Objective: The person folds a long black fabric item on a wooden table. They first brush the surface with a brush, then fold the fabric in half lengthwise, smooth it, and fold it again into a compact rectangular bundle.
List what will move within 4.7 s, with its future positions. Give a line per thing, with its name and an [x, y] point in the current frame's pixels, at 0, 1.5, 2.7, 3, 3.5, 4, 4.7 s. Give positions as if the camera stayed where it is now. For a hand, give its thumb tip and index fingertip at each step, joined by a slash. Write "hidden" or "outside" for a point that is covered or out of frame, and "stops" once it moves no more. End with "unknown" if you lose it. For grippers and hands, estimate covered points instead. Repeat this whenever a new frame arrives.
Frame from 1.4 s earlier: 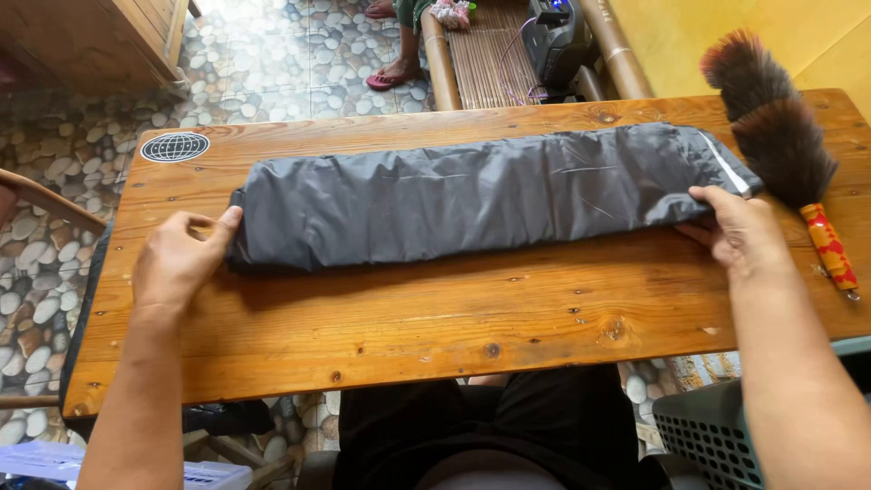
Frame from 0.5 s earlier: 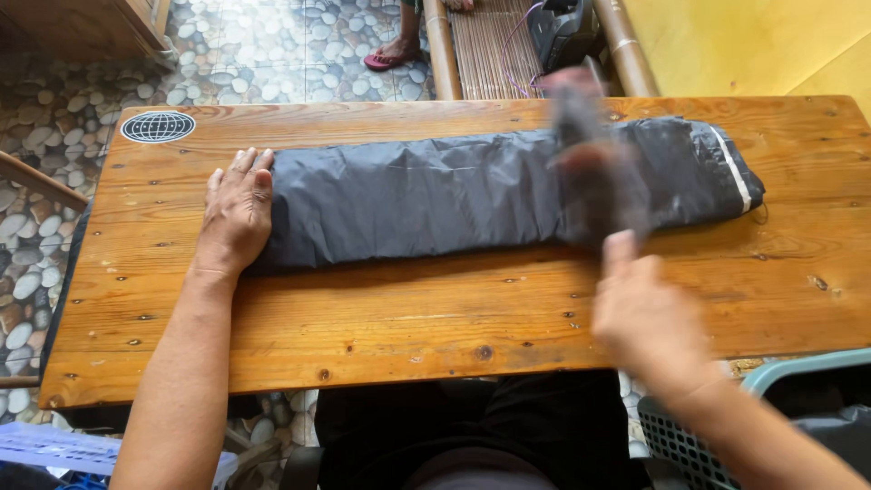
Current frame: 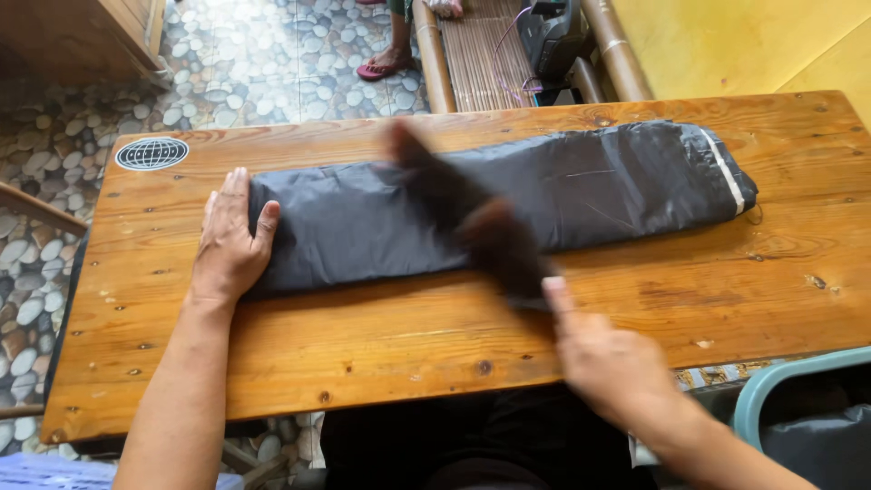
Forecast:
long black fabric garment: [493, 201] [493, 201] [505, 245] [498, 256] [490, 210] [498, 200] [496, 200]
feather duster with orange handle: [498, 242] [807, 171] [831, 130] stops
left hand: [275, 210]/[244, 172] [337, 199]/[310, 162] [351, 234]/[304, 228] [338, 236]/[307, 239] [295, 204]/[279, 184] [357, 278]/[327, 241] [387, 220]/[361, 176]
right hand: [569, 342]/[559, 283] [813, 243]/[844, 237] [723, 199]/[715, 184] [723, 206]/[712, 199] [745, 175]/[749, 143] [789, 200]/[756, 193] [634, 192]/[645, 159]

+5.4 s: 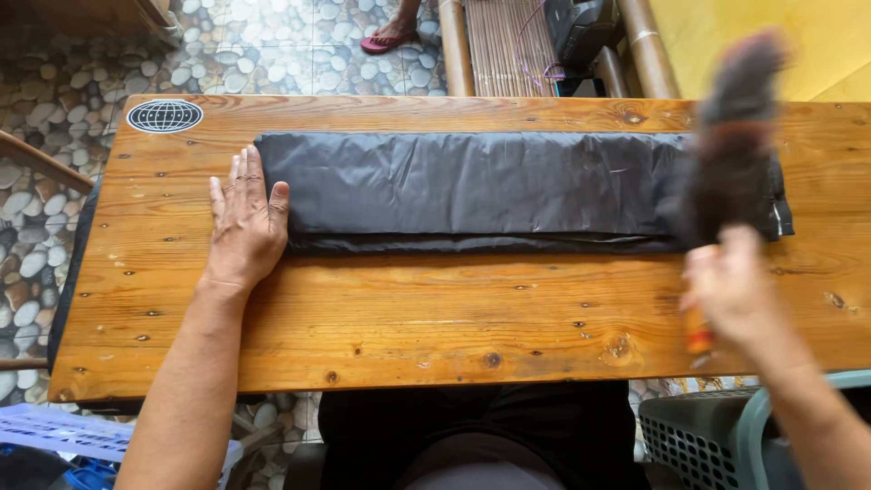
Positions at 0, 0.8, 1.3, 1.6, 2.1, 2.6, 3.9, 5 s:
long black fabric garment: [517, 191] [517, 191] [517, 191] [517, 191] [517, 191] [512, 195] [525, 220] [516, 215]
feather duster with orange handle: [728, 184] [726, 212] [632, 185] [861, 185] [844, 174] stops
left hand: [284, 190]/[253, 152] [287, 193]/[263, 144] [314, 209]/[294, 173] [340, 245]/[317, 181] [318, 237]/[333, 176] [305, 165]/[316, 148] [328, 144]/[329, 135] [322, 156]/[317, 153]
right hand: [701, 249]/[714, 237] [690, 326]/[723, 289] [671, 280]/[670, 246] [858, 258]/outside [629, 252]/[641, 181] [603, 211]/[593, 163] [643, 154]/[668, 106] [833, 131]/[796, 121]

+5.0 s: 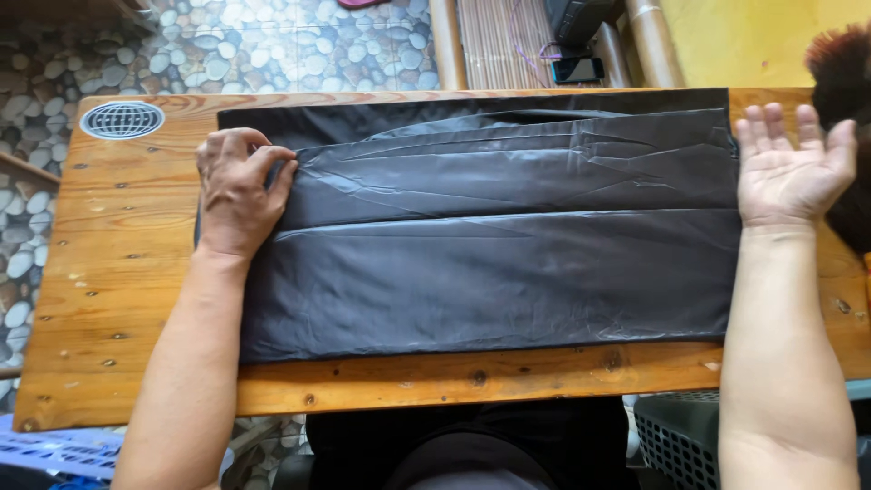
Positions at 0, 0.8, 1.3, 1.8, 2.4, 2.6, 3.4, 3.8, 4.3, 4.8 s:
feather duster with orange handle: [851, 157] [589, 263] [379, 349] [535, 246] [561, 246] [401, 292] outside [462, 328] outside outside
left hand: [294, 161]/[288, 158] [244, 128]/[273, 152] [227, 118]/[255, 138] [245, 137]/[266, 160] [262, 176]/[261, 158] [251, 166]/[243, 137] [298, 199]/[280, 160] [259, 177]/[262, 146] [294, 204]/[279, 163] [244, 344]/[275, 283]

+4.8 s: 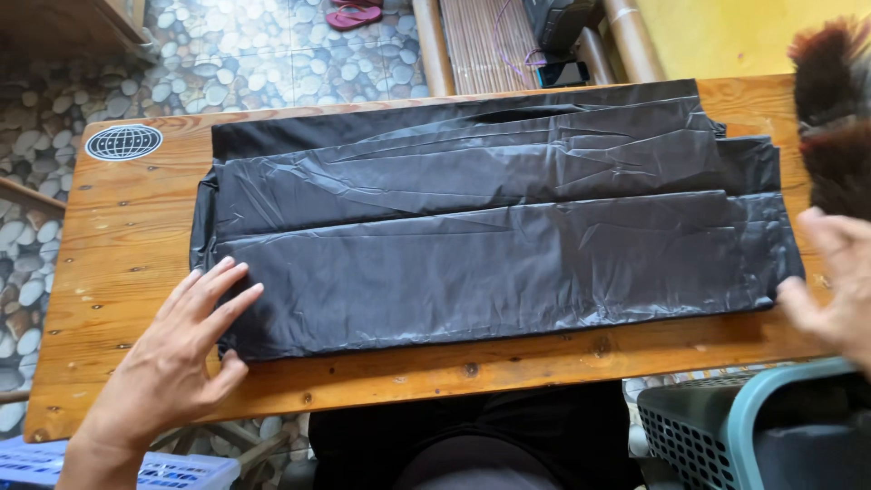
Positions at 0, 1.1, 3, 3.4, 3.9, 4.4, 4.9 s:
long black fabric garment: [497, 220] [491, 187] [469, 172] stops
feather duster with orange handle: [842, 152] [842, 152] [735, 206] [230, 281] [770, 207] [376, 247] [711, 168]
left hand: [236, 349]/[264, 288] [203, 208]/[196, 215] [161, 144]/[211, 132] [141, 144]/[198, 152] [267, 176]/[249, 148] [181, 154]/[196, 122] [264, 183]/[238, 152]
right hand: [759, 302]/[768, 233] [753, 158]/[752, 140] [708, 244]/[735, 241] [360, 408]/[342, 336] [733, 284]/[768, 249] [407, 389]/[402, 322] [735, 286]/[741, 235]

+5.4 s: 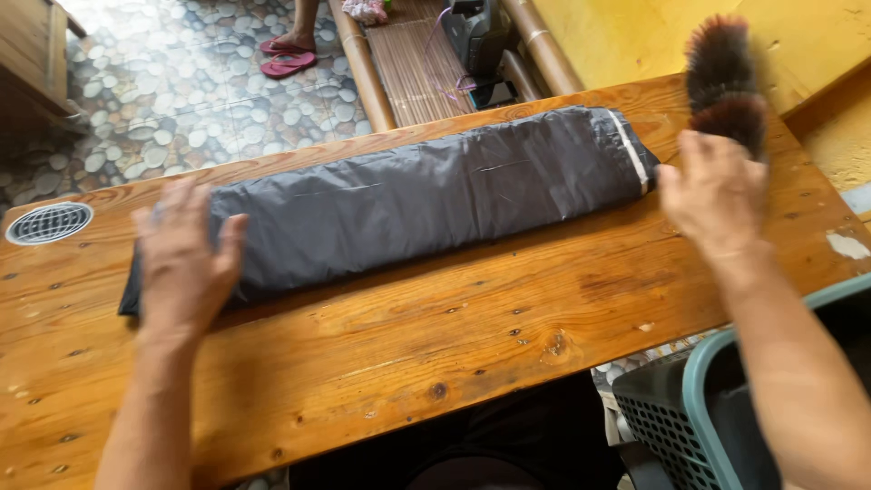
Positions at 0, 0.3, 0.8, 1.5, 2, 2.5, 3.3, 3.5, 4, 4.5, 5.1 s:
long black fabric garment: [406, 204] [406, 204] [406, 204] [406, 204] [406, 204] [406, 204] [406, 204] [406, 204] [406, 204] [406, 204] [425, 209]
feather duster with orange handle: [727, 116] [710, 141] [710, 141] [710, 141] [710, 141] [710, 141] [710, 141] [710, 141] [710, 141] hidden hidden
left hand: [239, 222]/[210, 186] [396, 206]/[372, 171] [288, 209]/[250, 182] [198, 220]/[177, 198] [201, 222]/[179, 199] [200, 224]/[178, 200] [200, 223]/[179, 202] [201, 227]/[179, 200] [199, 225]/[178, 199] [160, 219]/[114, 190] [276, 225]/[248, 192]
right hand: [666, 168]/[683, 136] [399, 197]/[398, 159] [403, 203]/[403, 169] [405, 202]/[404, 170] [395, 195]/[401, 166] [201, 254]/[203, 215] [389, 187]/[393, 152] [468, 162]/[474, 128] [543, 144]/[554, 115] [542, 144]/[556, 116] [557, 153]/[571, 124]

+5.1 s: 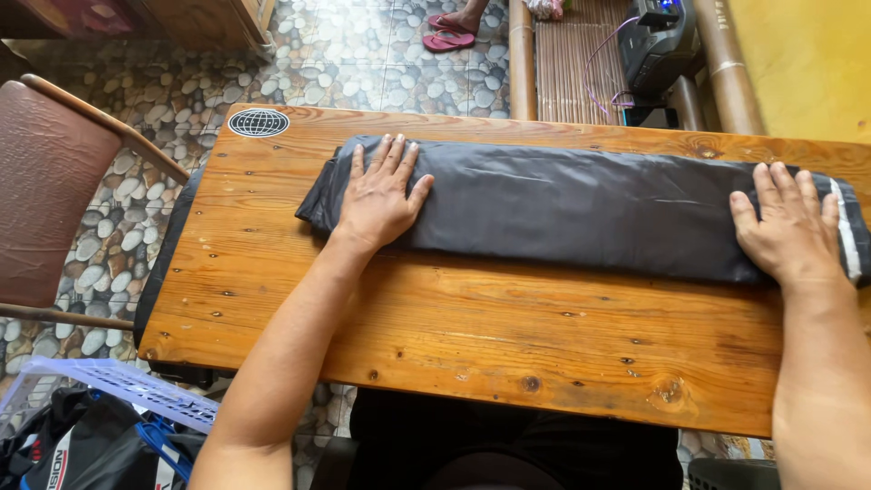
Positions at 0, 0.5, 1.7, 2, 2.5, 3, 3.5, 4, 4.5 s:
long black fabric garment: [578, 208] [583, 230] [585, 232] [585, 232] [585, 232] [592, 229] stops
left hand: [430, 181]/[414, 145] [408, 201]/[402, 165] [407, 201]/[401, 166] [407, 200]/[400, 167] [366, 184]/[332, 160] [356, 209]/[328, 217] [365, 213]/[338, 203] [360, 202]/[346, 188] [389, 215]/[364, 184]
right hand: [736, 195]/[763, 169] [766, 218]/[796, 188] [411, 207]/[422, 172] [411, 201]/[421, 173] [414, 207]/[420, 172] stops

